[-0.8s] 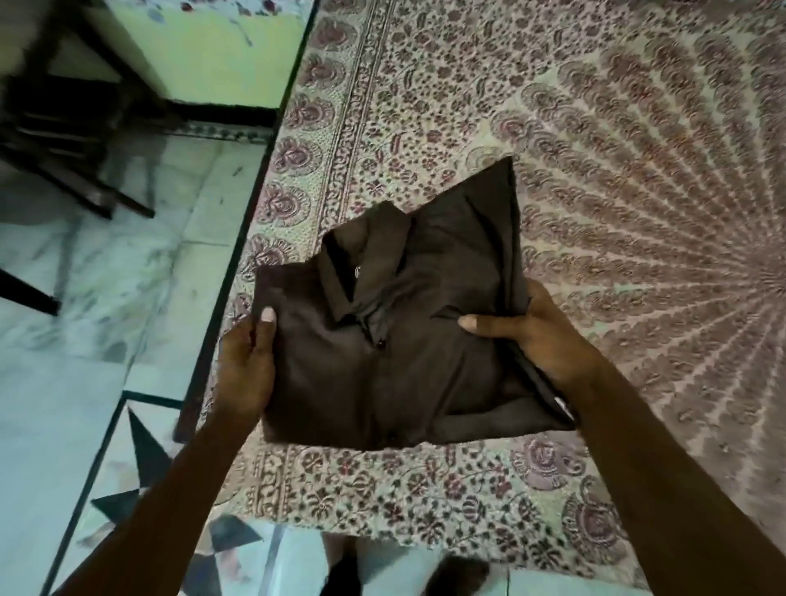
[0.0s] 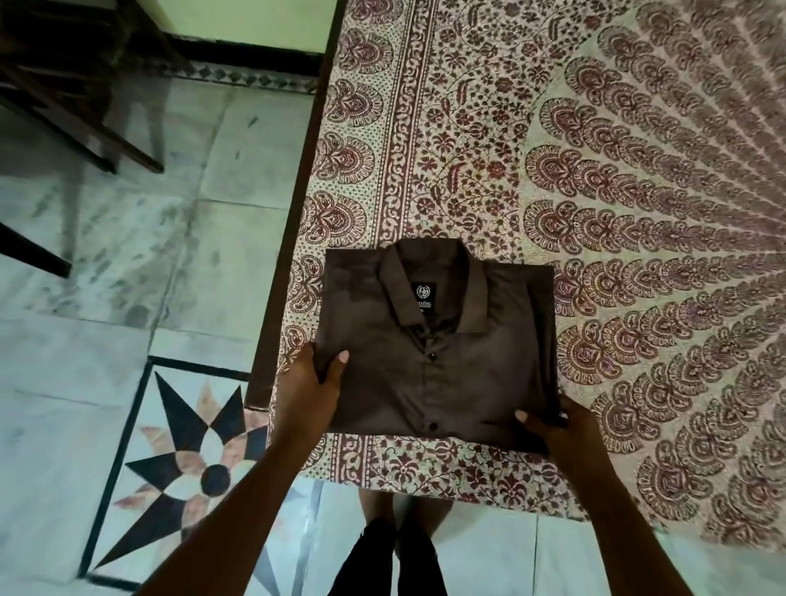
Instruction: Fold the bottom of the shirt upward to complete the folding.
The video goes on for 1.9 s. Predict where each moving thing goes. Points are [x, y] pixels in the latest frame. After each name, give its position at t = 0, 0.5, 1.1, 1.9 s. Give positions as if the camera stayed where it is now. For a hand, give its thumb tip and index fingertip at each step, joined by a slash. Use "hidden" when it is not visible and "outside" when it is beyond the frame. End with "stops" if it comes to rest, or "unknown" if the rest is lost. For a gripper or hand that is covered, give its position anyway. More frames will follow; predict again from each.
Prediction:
left hand: [345, 350]/[325, 350] [335, 317]/[323, 323] [331, 302]/[329, 304] [387, 352]/[372, 305]
right hand: [508, 414]/[528, 402] [524, 340]/[548, 339] [544, 317]/[548, 324] [487, 381]/[540, 347]

